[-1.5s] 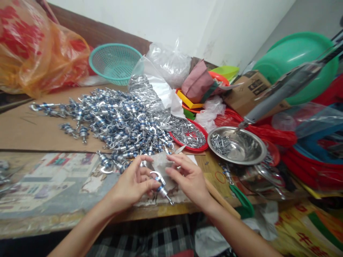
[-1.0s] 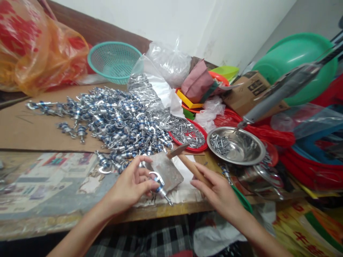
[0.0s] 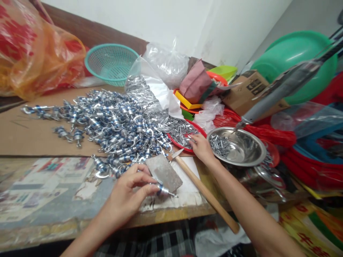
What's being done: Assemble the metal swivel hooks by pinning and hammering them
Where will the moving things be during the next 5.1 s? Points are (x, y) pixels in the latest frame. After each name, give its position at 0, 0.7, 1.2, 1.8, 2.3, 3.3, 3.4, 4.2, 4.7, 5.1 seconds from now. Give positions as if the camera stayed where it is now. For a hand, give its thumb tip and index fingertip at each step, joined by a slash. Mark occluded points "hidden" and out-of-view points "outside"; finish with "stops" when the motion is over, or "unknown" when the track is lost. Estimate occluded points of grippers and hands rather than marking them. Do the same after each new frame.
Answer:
wooden-handled hammer: (201, 187) (201, 187) (201, 187) (201, 187) (201, 187) (201, 187) (201, 187) (191, 177) (201, 188) (189, 200)
blue-banded metal swivel hook: (160, 188) (161, 189) (158, 194) (161, 198) (158, 193) stops
left hand: (156, 185)/(159, 187) (156, 190)/(160, 186) (157, 195)/(164, 193) (158, 194)/(161, 203) (160, 188)/(155, 168) (159, 189)/(155, 163) (159, 189)/(155, 164) (159, 189)/(155, 165) (160, 189)/(153, 162) (160, 188)/(152, 161)
right hand: (190, 143)/(186, 140) (184, 147)/(179, 147) (162, 192)/(165, 187) (176, 205)/(160, 203) (186, 151)/(180, 147) (172, 168)/(166, 168) (164, 182)/(158, 177) (187, 172)/(188, 161) (206, 205)/(199, 182) (199, 215)/(186, 190)

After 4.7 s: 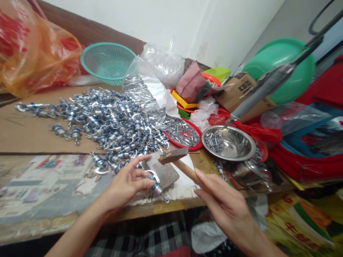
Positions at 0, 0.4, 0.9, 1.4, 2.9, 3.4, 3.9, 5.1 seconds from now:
wooden-handled hammer: (196, 178) (185, 190) (195, 176) (195, 176) (195, 176) (195, 176) (195, 176) (192, 184)
left hand: (158, 181)/(152, 158) (159, 180)/(150, 157) (158, 180)/(158, 183) (155, 183)/(160, 184) (159, 185)/(151, 165) stops
right hand: (201, 194)/(195, 172) (195, 204)/(183, 181) (186, 140)/(181, 138) (183, 132)/(182, 130) (184, 147)/(178, 147) (187, 137)/(183, 137) (155, 179)/(151, 181) (207, 199)/(197, 180)

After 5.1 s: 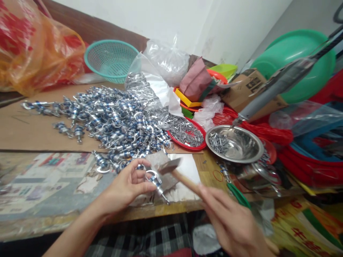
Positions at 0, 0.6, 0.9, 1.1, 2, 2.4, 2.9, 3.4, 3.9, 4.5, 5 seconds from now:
wooden-handled hammer: (194, 188) (197, 171) (192, 167) (189, 163) (204, 178) stops
blue-banded metal swivel hook: (158, 186) (86, 157) hidden hidden hidden hidden hidden hidden hidden hidden hidden
blue-banded metal swivel hook: (63, 128) (63, 128) (63, 128) (63, 128) (153, 187) (157, 184) (156, 187) (155, 194) (157, 197) (154, 190) (157, 186)
left hand: (157, 186)/(149, 167) (106, 161)/(100, 150) unknown
right hand: (210, 203)/(200, 183) (198, 177)/(198, 166) (195, 171)/(193, 164) (192, 163)/(189, 157) (184, 132)/(183, 128) (176, 143)/(175, 142) (162, 186)/(161, 182) (163, 194)/(163, 189) (168, 214)/(155, 208) (161, 199)/(154, 193) (188, 139)/(183, 137)

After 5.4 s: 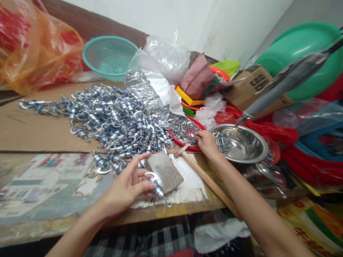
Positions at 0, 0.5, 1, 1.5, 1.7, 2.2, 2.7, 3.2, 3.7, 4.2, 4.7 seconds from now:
wooden-handled hammer: (206, 179) (206, 179) (206, 179) (206, 179) (197, 173) (203, 187) (196, 184) (199, 174) (200, 192) (204, 178) (204, 178)
blue-banded metal swivel hook: (158, 189) (158, 189) (158, 190) (156, 189) (157, 188) (158, 189) (158, 189) (157, 185) (158, 188) (160, 181) (158, 180)
left hand: (158, 182)/(150, 156) (157, 182)/(152, 157) (157, 184)/(152, 157) (157, 183)/(151, 156) (157, 183)/(150, 155) (158, 181)/(149, 153) (158, 181)/(151, 156) (156, 182)/(147, 155) (156, 181)/(151, 152) (155, 182)/(156, 182) (155, 177)/(158, 173)
right hand: (196, 136)/(192, 137) (168, 170)/(161, 169) (160, 178)/(158, 176) (160, 176)/(158, 179) (188, 165)/(189, 158) (204, 197)/(197, 175) (195, 188)/(187, 169) (199, 181)/(193, 162) (203, 197)/(188, 178) (191, 144)/(186, 142) (188, 136)/(186, 137)

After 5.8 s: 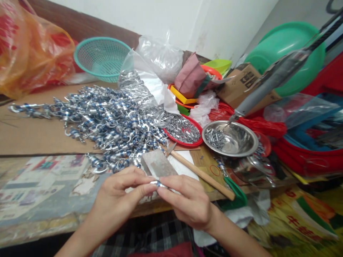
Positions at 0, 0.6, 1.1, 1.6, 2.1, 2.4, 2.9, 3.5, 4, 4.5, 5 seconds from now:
wooden-handled hammer: (198, 172) (198, 172) (198, 172) (198, 172) (198, 172) (198, 172) (191, 167) (197, 178) (197, 178) (197, 178) (195, 174)
small flat metal latch pin: hidden hidden hidden (176, 140) (171, 150) (167, 158) (158, 176) (158, 176) (172, 166) hidden hidden
left hand: (155, 184)/(158, 187) (157, 181)/(153, 164) (154, 181)/(150, 158) stops
right hand: (170, 197)/(157, 195) (170, 162)/(166, 162) (180, 136)/(182, 134) (177, 139)/(175, 139) (157, 184)/(153, 186) (151, 197)/(151, 198) (186, 168)/(186, 164) (178, 167)/(176, 156) (173, 168)/(169, 169) (164, 186)/(152, 185) (186, 170)/(185, 160)

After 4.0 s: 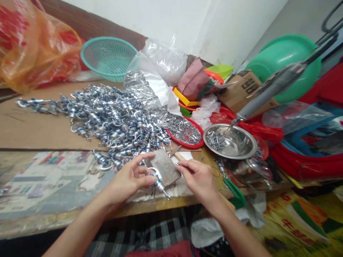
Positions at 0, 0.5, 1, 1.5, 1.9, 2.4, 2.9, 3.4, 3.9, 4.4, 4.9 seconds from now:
wooden-handled hammer: (199, 177) (199, 177) (197, 174) (200, 178) (191, 187) (196, 170) stops
blue-banded metal swivel hook: (159, 183) (157, 182) (158, 184) (158, 183) (158, 184) (162, 181) (164, 178) (160, 175) (165, 178) (160, 179) (161, 178)
left hand: (161, 178)/(156, 156) (160, 178)/(157, 157) (161, 178)/(156, 157) (160, 178)/(156, 155) (160, 178)/(154, 154) (159, 179)/(159, 182) (160, 175)/(163, 174) (162, 179)/(165, 171) (162, 175)/(163, 181) (165, 184)/(161, 172) (164, 176)/(154, 161)
right hand: (177, 167)/(173, 168) (168, 184)/(157, 183) (188, 170)/(187, 160) (206, 194)/(196, 175) (198, 192)/(184, 175) (185, 143)/(180, 140) (185, 136)/(182, 132) (168, 172)/(167, 161) (177, 189)/(164, 187) (170, 185)/(162, 181) (160, 185)/(163, 164)

